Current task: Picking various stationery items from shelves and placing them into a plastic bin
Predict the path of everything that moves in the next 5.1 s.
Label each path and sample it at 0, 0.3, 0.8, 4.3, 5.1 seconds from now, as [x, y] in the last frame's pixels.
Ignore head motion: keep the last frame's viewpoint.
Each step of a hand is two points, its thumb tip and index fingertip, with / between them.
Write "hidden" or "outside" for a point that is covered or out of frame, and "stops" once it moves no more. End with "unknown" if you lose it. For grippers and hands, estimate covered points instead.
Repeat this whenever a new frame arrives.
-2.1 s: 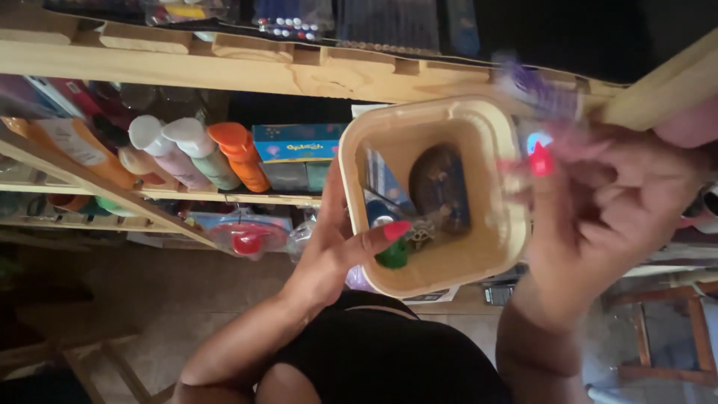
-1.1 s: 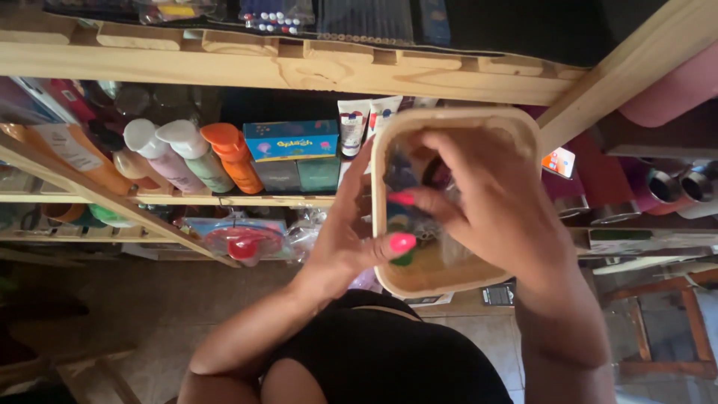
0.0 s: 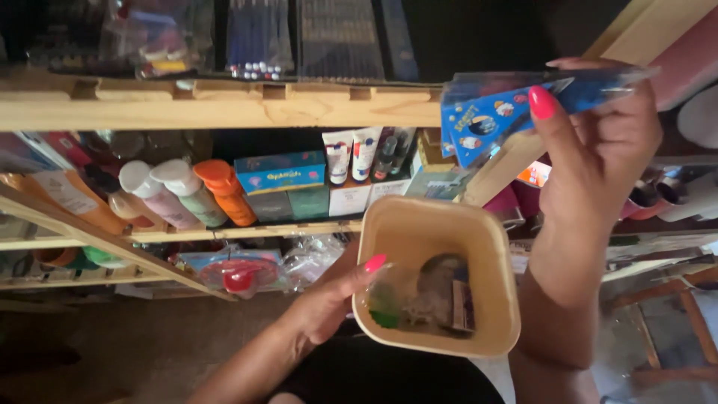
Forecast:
beige plastic bin: [435, 275] [404, 251] [390, 222] [399, 122] [423, 222]
blue triangular set squares: [505, 114] [490, 79] [484, 2] [441, 34] [441, 34]
blue protractor in plastic sleeve: [442, 283] [442, 283] [442, 283] [442, 283] [420, 245]
left hand: [372, 268]/[387, 246] [353, 262]/[349, 209] [341, 230]/[347, 181] [361, 102]/[390, 101] [383, 245]/[371, 172]
right hand: [532, 97]/[572, 73] [536, 59]/[571, 54] [508, 8]/[537, 21] [468, 121]/[481, 89] [449, 224]/[415, 207]

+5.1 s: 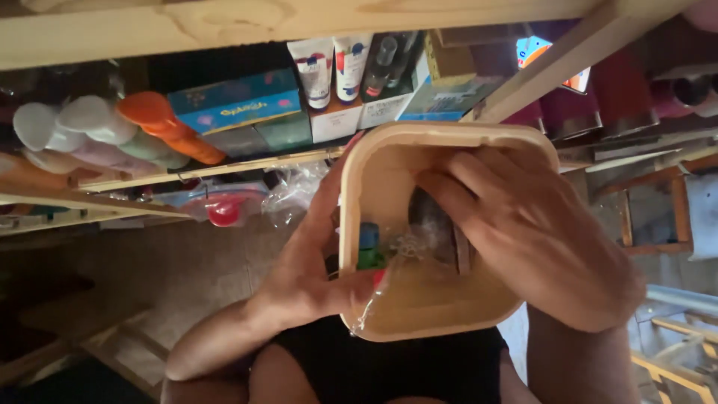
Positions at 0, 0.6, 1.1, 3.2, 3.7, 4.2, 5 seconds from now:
beige plastic bin: [443, 230] [468, 273] [463, 278] hidden hidden [510, 7] [495, 175]
blue protractor in plastic sleeve: [431, 222] [458, 265] [478, 275] outside outside outside outside
left hand: [386, 276]/[360, 141] [400, 314]/[387, 187] [398, 315]/[399, 196] unknown
right hand: [473, 203]/[426, 181] [490, 248]/[468, 231] [510, 275]/[509, 258] outside outside [638, 8]/outside [516, 159]/[528, 177]

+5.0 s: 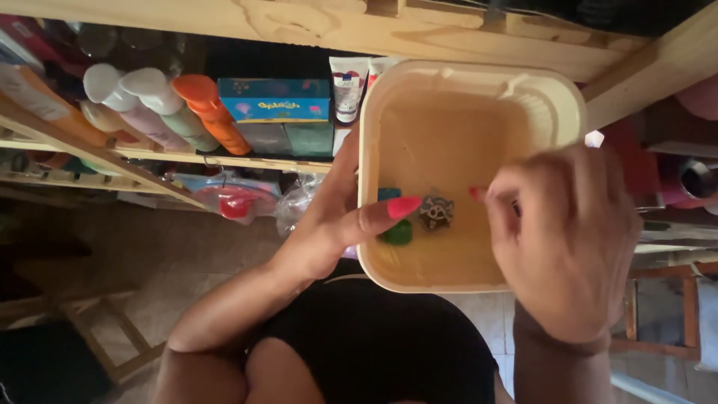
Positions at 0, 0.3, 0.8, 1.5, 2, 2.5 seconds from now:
beige plastic bin: [469, 177] [487, 200] [478, 202] [409, 199] [347, 193] [341, 196]
green and blue pencil sharpeners: [394, 224] [394, 224] [400, 238] [372, 225] [347, 229] [378, 147]
left hand: [404, 203]/[393, 108] [419, 224]/[417, 118] [408, 225]/[394, 107] [342, 219]/[331, 110] [272, 229]/[274, 131] [243, 212]/[255, 142]
right hand: [497, 182]/[500, 192] [459, 233]/[412, 202] [440, 227]/[401, 202] [395, 231]/[365, 195] [359, 236]/[320, 234] [366, 204]/[359, 134]

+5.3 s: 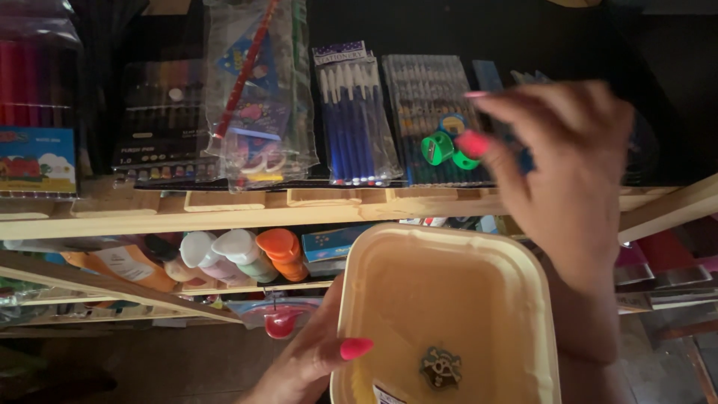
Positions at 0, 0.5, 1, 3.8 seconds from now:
right hand: [477, 139]/[474, 102] [433, 151]/[425, 132] [440, 154]/[438, 140] [551, 182]/[550, 171]

